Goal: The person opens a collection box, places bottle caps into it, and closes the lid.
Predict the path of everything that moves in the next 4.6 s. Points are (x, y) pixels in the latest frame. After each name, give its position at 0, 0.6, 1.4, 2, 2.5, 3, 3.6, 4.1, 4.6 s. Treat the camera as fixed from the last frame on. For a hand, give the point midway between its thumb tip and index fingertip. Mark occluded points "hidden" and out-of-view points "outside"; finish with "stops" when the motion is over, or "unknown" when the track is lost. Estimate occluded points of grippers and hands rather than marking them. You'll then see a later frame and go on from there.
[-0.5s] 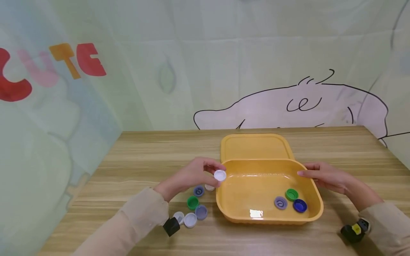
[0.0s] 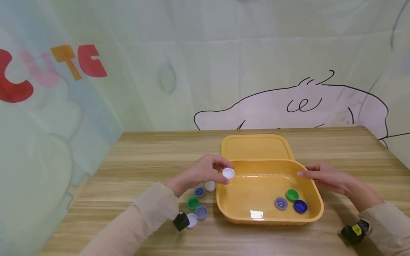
white bottle cap: (228, 173) (236, 172) (246, 172) (252, 171) (256, 170) (262, 169) (269, 170) (276, 174) (280, 176)
left hand: (223, 175) (231, 174) (240, 174) (246, 173) (251, 172) (256, 172) (262, 174) (269, 177) (273, 179)

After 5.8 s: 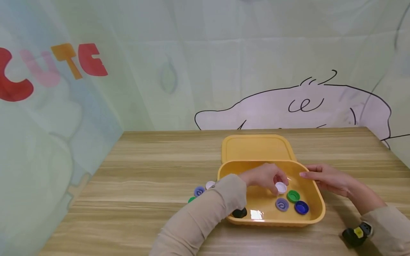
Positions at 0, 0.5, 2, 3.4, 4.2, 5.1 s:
left hand: (273, 189) (274, 191) (272, 188) (222, 175) (207, 175) (206, 182)

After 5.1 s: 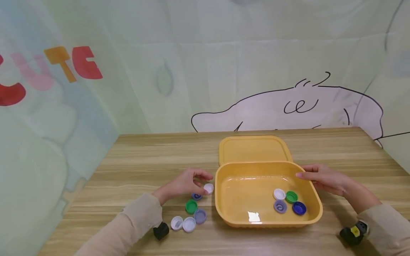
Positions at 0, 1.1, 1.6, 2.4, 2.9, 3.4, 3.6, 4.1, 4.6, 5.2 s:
white bottle cap: (208, 188) (209, 188) (209, 187) (206, 182) (207, 180) (208, 176) (210, 174) (217, 173) (223, 172) (231, 171)
left hand: (204, 185) (204, 189) (205, 189) (201, 184) (201, 181) (203, 177) (204, 175) (211, 174) (218, 173) (225, 173)

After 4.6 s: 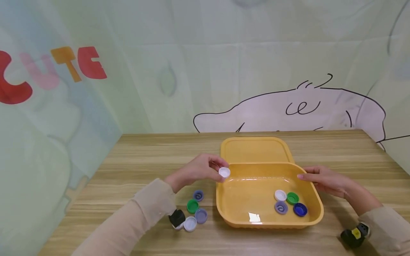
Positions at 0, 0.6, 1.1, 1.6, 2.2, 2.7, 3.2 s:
white bottle cap: (224, 172) (232, 171) (240, 171) (246, 170) (253, 170) (259, 170) (263, 171)
left hand: (219, 173) (226, 173) (234, 173) (240, 173) (247, 173) (253, 172) (257, 171)

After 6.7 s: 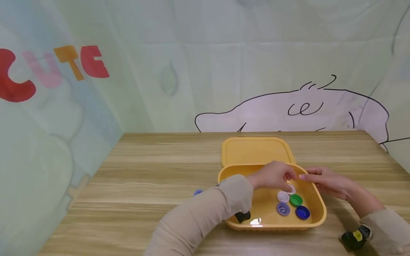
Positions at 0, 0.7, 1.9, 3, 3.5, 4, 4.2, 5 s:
left hand: (285, 184) (263, 177) (207, 180) (191, 188) (192, 192) (196, 193) stops

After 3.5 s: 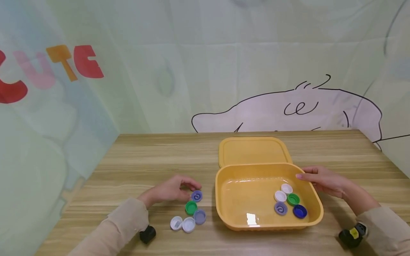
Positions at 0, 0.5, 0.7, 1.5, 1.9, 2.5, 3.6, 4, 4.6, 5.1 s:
purple bottle cap with swirl mark: (197, 196) (199, 195) (200, 195) (200, 195) (200, 190) (201, 181) (225, 178) (239, 178) (253, 176) (267, 174)
left hand: (189, 193) (193, 194) (194, 194) (196, 195) (195, 191) (196, 181) (220, 178) (233, 179) (247, 177) (261, 175)

